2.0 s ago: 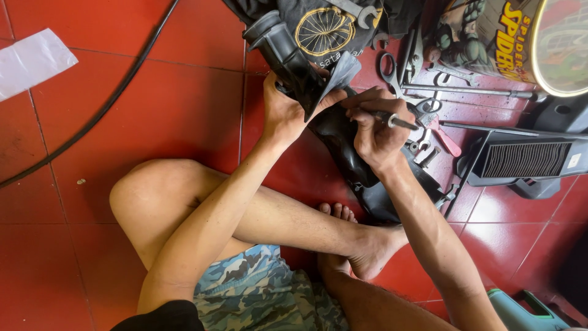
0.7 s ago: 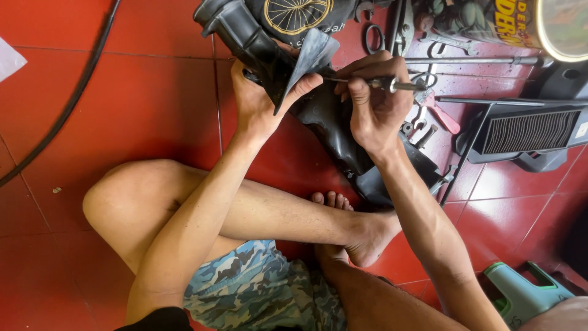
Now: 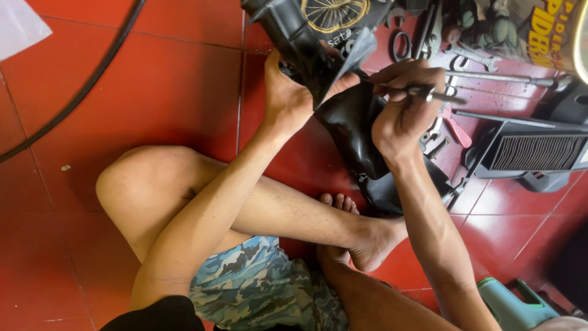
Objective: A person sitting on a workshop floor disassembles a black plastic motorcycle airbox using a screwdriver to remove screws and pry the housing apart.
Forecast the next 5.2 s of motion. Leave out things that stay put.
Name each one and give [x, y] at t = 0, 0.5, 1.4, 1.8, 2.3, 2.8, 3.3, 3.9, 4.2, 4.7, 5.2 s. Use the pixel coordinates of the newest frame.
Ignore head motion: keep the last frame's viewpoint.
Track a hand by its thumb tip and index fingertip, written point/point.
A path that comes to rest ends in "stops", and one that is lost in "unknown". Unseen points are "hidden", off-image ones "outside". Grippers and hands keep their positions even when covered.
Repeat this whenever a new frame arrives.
metal screwdriver: [413, 91] [412, 72] [407, 83] [417, 72] [417, 74] [423, 82] [422, 90] [416, 101] [405, 105] [408, 114] [417, 82]
left hand: [313, 58]/[320, 49] [300, 47]/[317, 48] [299, 44]/[312, 43] [304, 55]/[313, 46] [299, 48]/[313, 47] [347, 86]/[326, 50] [346, 87]/[324, 51] [299, 49]/[311, 45] [304, 54]/[313, 46] [296, 48]/[313, 46] [341, 86]/[322, 49]
right hand: [403, 77]/[400, 80] [396, 63]/[395, 66] [387, 73]/[389, 77] [396, 65]/[399, 68] [393, 67]/[400, 71] [404, 82]/[410, 77] [410, 92]/[416, 83] [398, 93]/[407, 88] [385, 88]/[386, 91] [388, 104]/[394, 103] [396, 75]/[401, 75]

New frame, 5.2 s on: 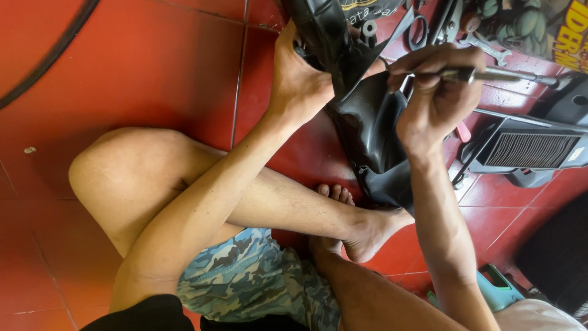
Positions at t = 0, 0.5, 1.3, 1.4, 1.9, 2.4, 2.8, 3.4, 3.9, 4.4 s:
metal screwdriver: [450, 74] [444, 29] [443, 31] [448, 31] [449, 43] [417, 88] [466, 59] [427, 113] [435, 112] [393, 133]
left hand: [361, 70]/[344, 25] [340, 54]/[334, 27] [354, 67]/[341, 26] [362, 73]/[342, 23] [354, 67]/[336, 22] [307, 20]/[332, 20] [355, 65]/[339, 30] [304, 20]/[330, 18] [357, 72]/[351, 37] [360, 72]/[350, 35]
right hand: [428, 64]/[431, 64] [434, 30]/[457, 1] [426, 38]/outside [427, 39]/outside [431, 39]/[464, 24] [395, 86]/[429, 60] [456, 53]/[494, 37] [413, 113]/[439, 98] [427, 103]/[452, 98] [371, 128]/[392, 121]

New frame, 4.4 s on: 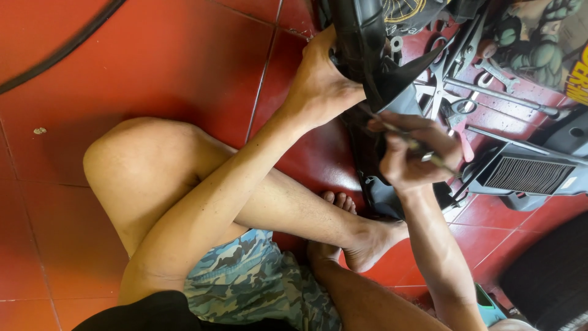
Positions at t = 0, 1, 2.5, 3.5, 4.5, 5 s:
metal screwdriver: [412, 143] [420, 161] [436, 153] [444, 149] [416, 156] [499, 91]
left hand: [385, 81]/[381, 44] [390, 80]/[378, 48] [394, 83]/[381, 50] [366, 98]/[334, 24] [352, 96]/[338, 28] [355, 98]/[340, 29]
right hand: [391, 137]/[411, 132] [415, 149]/[407, 153] [426, 146]/[454, 143] [435, 152]/[460, 147] [412, 132]/[410, 154] [486, 86]/[513, 79]

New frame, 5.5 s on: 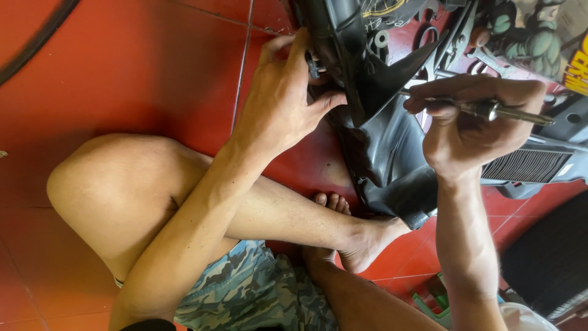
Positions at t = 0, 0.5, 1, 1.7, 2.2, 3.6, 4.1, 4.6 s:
black plastic airbox with intake hose: [374, 108] [374, 107] [374, 107] [369, 108] [364, 107] [356, 99] [356, 95] [357, 95]
metal screwdriver: [470, 107] [467, 98] [469, 94] [418, 130] [408, 131] [386, 141] [391, 139] [381, 135]
left hand: [339, 100]/[316, 31] [341, 100]/[316, 33] [346, 91]/[320, 30] [348, 90]/[317, 32] [341, 85]/[316, 30] [335, 72]/[321, 24] [330, 79]/[319, 36] [324, 87]/[312, 42]
right hand: [438, 110]/[480, 87] [446, 78]/[469, 82] [433, 94]/[477, 76] [392, 117]/[426, 119] [384, 112]/[413, 120] [390, 135]/[382, 138] [402, 132]/[415, 131] [421, 134]/[444, 124]

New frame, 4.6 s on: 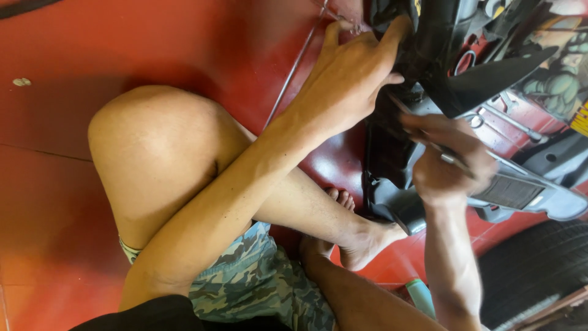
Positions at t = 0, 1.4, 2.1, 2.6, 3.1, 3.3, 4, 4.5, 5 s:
black plastic airbox with intake hose: [413, 97] [415, 107] [425, 121] [422, 113] [470, 135] [432, 134] [455, 217] [507, 249] [476, 245]
metal screwdriver: [432, 140] [523, 128] [544, 139] [514, 167] [504, 124] [495, 153] [537, 249] [553, 290] [503, 312]
left hand: [376, 82]/[389, 33] [405, 96]/[428, 54] [396, 103]/[427, 59] [403, 98]/[417, 64] [411, 27]/outside [433, 24]/[420, 26] [375, 246]/[356, 224] [446, 309]/[419, 283] [415, 312]/[414, 298]
right hand: [477, 146]/[500, 141] [507, 124]/[514, 117] [559, 139]/[557, 135] [506, 164]/[529, 167] [528, 140]/[521, 128] [530, 171]/[517, 150] [545, 259]/[550, 247] [561, 275]/[577, 295] [470, 277]/[519, 312]

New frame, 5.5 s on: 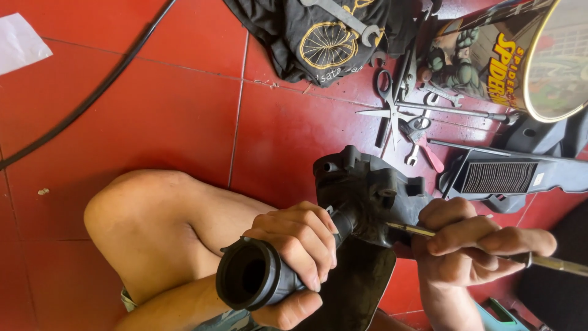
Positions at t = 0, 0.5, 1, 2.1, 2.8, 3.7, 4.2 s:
black plastic airbox with intake hose: [355, 219] [355, 220] [357, 223] [349, 217] [350, 217] [347, 209] [347, 211]
metal screwdriver: [482, 248] [453, 282] [461, 248] [438, 180] [396, 152] [397, 140] [394, 146]
left hand: [320, 302]/[312, 287] [315, 310]/[309, 293] [327, 314]/[312, 299] [313, 308]/[304, 292] [311, 307]/[303, 294] [305, 295]/[299, 280] [305, 300]/[300, 281]
right hand: [499, 243]/[497, 247] [436, 283]/[467, 279] [462, 267]/[491, 239] [424, 187]/[430, 173] [386, 168]/[390, 155] [392, 151]/[392, 137] [388, 163]/[388, 150]

